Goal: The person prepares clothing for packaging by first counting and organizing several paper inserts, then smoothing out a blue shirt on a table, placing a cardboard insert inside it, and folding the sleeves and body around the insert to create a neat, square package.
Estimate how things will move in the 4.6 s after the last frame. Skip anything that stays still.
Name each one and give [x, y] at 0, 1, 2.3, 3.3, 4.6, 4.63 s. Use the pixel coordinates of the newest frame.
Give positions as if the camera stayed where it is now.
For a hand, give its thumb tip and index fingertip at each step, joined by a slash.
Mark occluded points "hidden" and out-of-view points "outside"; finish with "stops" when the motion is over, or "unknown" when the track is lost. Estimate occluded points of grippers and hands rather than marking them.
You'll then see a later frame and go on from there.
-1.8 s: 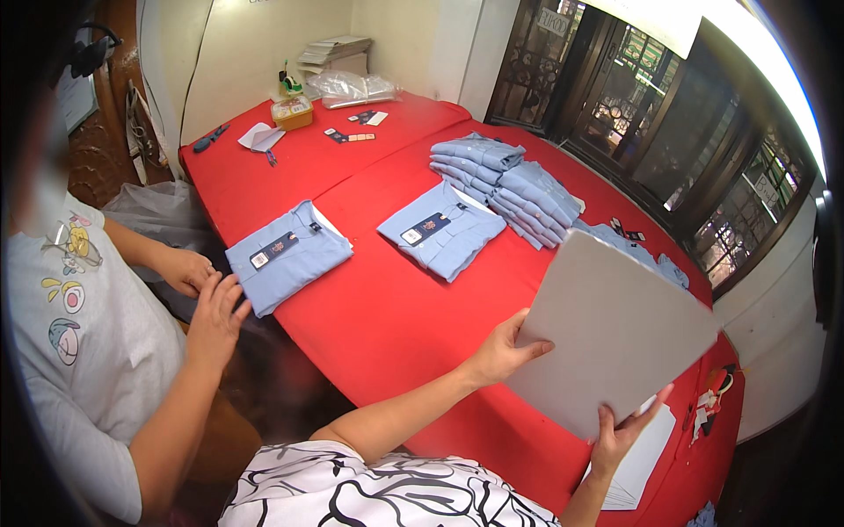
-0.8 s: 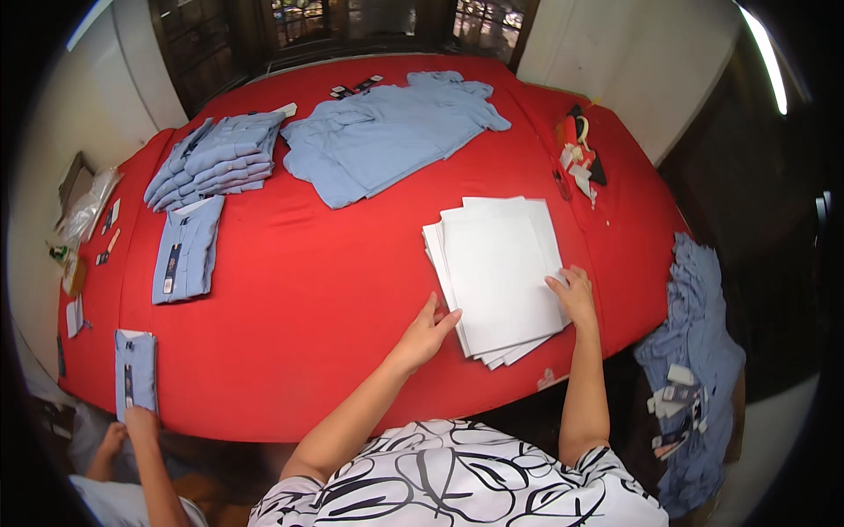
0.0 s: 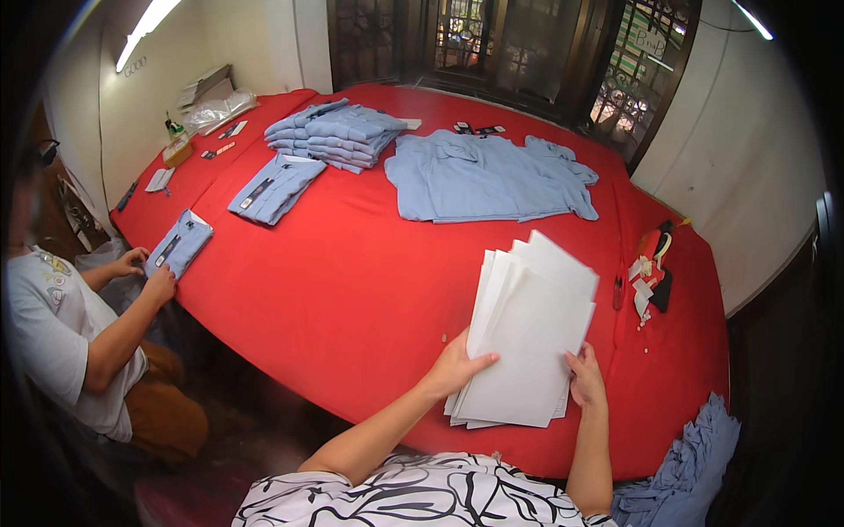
stack of white cardboard inserts: [525, 336] [489, 312] [671, 372] stops
left hand: [496, 356]/[491, 327] [469, 326]/[454, 303] [596, 378]/[592, 378] [498, 319]/[502, 298] [438, 220]/[437, 212] [433, 215]/[431, 208]
right hand: [566, 352]/[568, 338] [517, 364]/[530, 339] [675, 404]/[674, 400] [646, 270]/[648, 265] [626, 272]/[629, 275] [627, 270]/[630, 273]

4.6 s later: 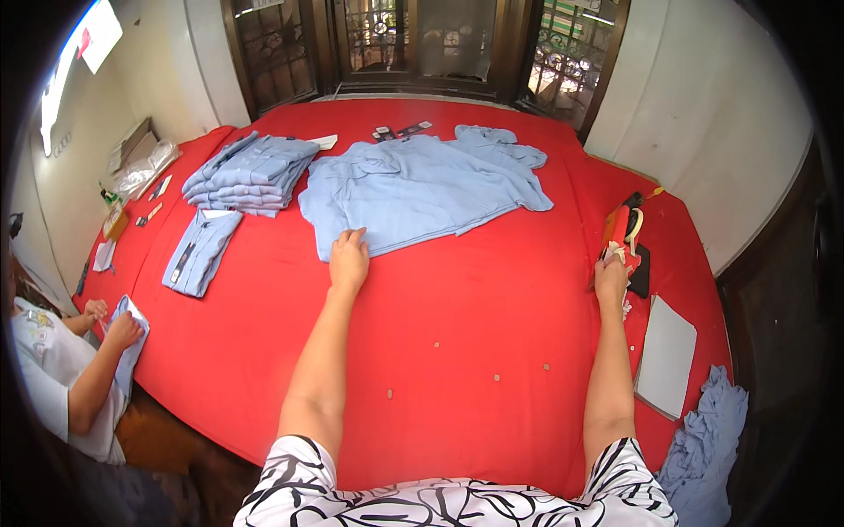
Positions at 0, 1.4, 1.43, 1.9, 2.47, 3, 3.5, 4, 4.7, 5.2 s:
light blue shirt with hang tag: [419, 192] [437, 450] [418, 446] [370, 317] [388, 339] [378, 394] [393, 370] stops
left hand: [366, 245]/[364, 237] [375, 373]/[374, 355] [338, 369]/[338, 352] [247, 143]/[233, 134] [271, 408]/[268, 411] [245, 408]/[241, 394] [277, 359]/[269, 336] [309, 283]/[300, 256] [369, 381]/[370, 345] [365, 380]/[368, 345]
right hand: [603, 261]/[606, 263] [430, 478]/[417, 475] [455, 484]/[445, 487] [509, 252]/[519, 224] [528, 426]/[537, 424] [550, 472]/[571, 460] [536, 423]/[566, 411] [510, 293]/[529, 275] [370, 367]/[375, 364] [366, 361]/[372, 360]

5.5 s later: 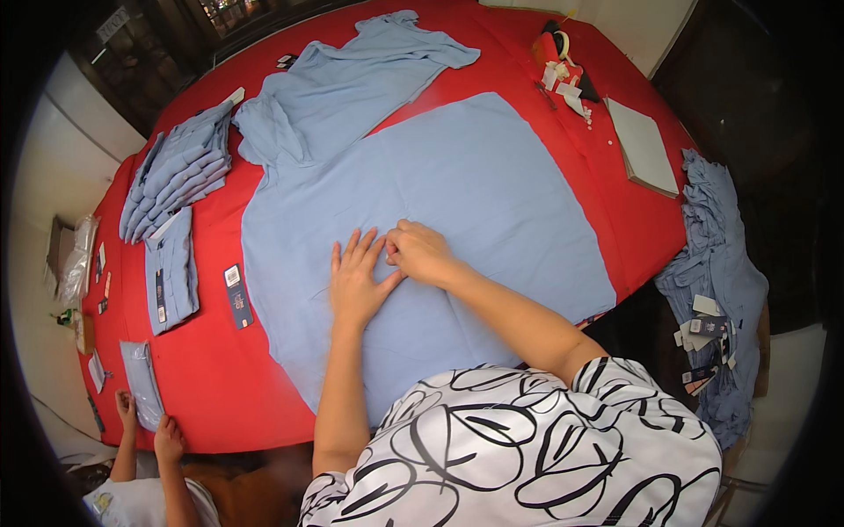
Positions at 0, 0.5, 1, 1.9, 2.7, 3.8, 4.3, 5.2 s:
small white sticker: [392, 257] [391, 257] [391, 255] [392, 254] [391, 254] [531, 117] hidden hidden
left hand: [403, 272]/[382, 238] [402, 268]/[380, 238] [403, 268]/[381, 235] [404, 270]/[381, 232] [404, 269]/[380, 231] [402, 275]/[380, 233] [408, 273]/[385, 231] [387, 278]/[371, 235]
right hand: [392, 257]/[397, 253] [407, 263]/[404, 257] [406, 260]/[400, 255] [401, 254]/[400, 248] [395, 252]/[396, 245] [535, 111]/[530, 114] [565, 70]/[565, 64] [709, 223]/[726, 224]

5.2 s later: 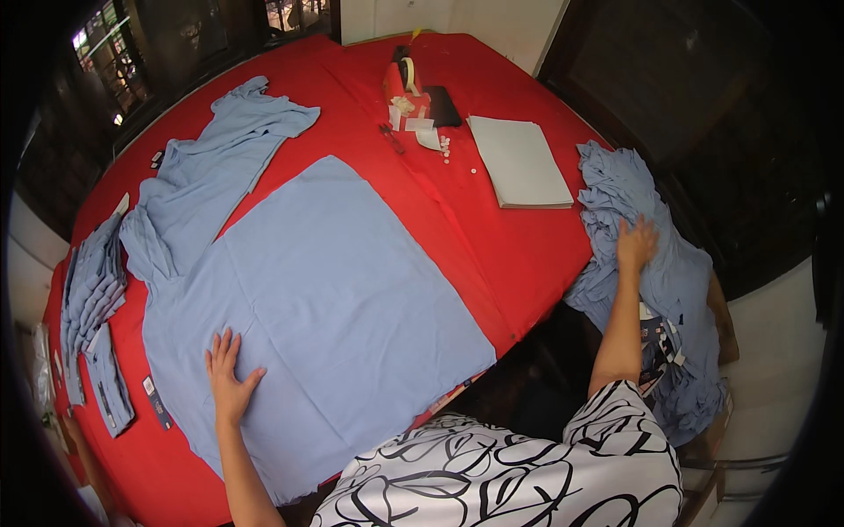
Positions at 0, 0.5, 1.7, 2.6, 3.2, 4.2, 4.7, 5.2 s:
light blue shirt with hang tag: [316, 323] [316, 323] [316, 323] [316, 323] [316, 323] [306, 361] [333, 346] [335, 354]
single tan cardboard insert: hidden hidden [223, 384] [232, 385] [226, 380] [228, 402] stops
left hand: [262, 373]/[239, 336] [208, 388]/[188, 379] [173, 433]/[162, 428] [166, 370]/[163, 368] [208, 395]/[185, 383] [218, 399]/[185, 388] [215, 413]/[210, 391] [191, 412]/[187, 392]
right hand: [621, 220]/[643, 215] [501, 175]/[509, 162] [221, 319]/[213, 316] [217, 328]/[209, 329] [212, 323]/[204, 325] [175, 375]/[161, 358] [319, 224]/[303, 215] [425, 239]/[421, 225]

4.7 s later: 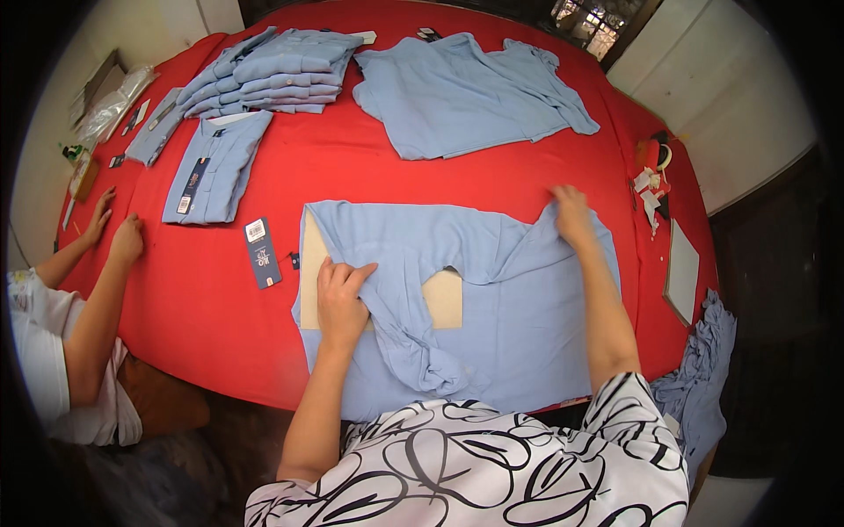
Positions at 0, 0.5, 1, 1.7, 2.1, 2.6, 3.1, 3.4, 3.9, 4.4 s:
light blue shirt with hang tag: [468, 303] [470, 308] [458, 301] [465, 315] [469, 314] [474, 295] [474, 282] [486, 275] [474, 277] [444, 272]
left hand: [354, 291]/[372, 268] [327, 273]/[342, 252] [321, 226]/[318, 200] [356, 332]/[351, 301] [355, 329]/[348, 279] [324, 257]/[335, 273] [327, 276]/[321, 264] [322, 254]/[312, 254] [327, 261]/[310, 258] [343, 257]/[329, 247]
right hand: [562, 209]/[555, 193] [616, 276]/[618, 265] [597, 239]/[616, 228] [486, 408]/[457, 398] [494, 313]/[484, 291] [414, 235]/[413, 229] [578, 380]/[583, 370] [627, 274]/[627, 272] [583, 264]/[601, 247] [375, 147]/[383, 134]

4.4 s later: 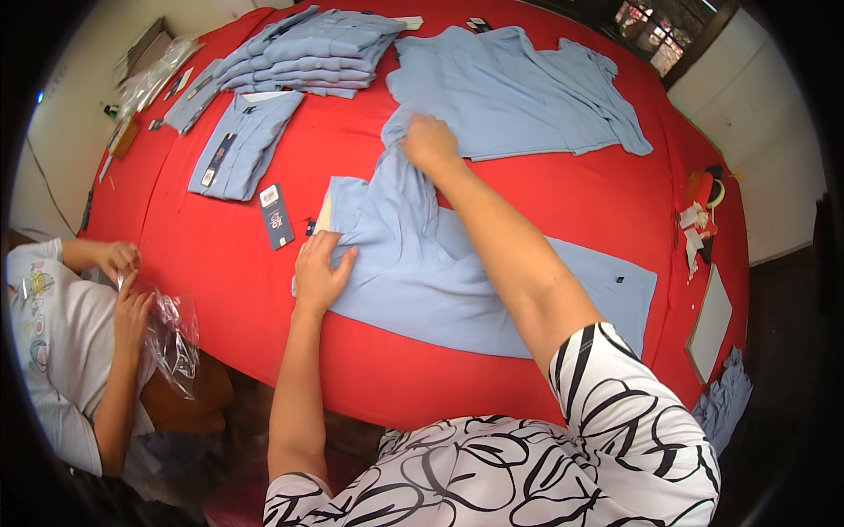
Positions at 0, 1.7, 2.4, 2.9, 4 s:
light blue shirt with hang tag: [455, 283] [497, 286] [461, 277] [451, 274] [469, 296]
left hand: [353, 251]/[341, 238] [463, 282]/[464, 251] [470, 280]/[457, 240] [569, 315]/[545, 269] [400, 317]/[381, 308]
right hand: [404, 139]/[415, 127] [622, 313]/[645, 310] [522, 308]/[531, 283] [583, 307]/[558, 306] [473, 262]/[486, 223]

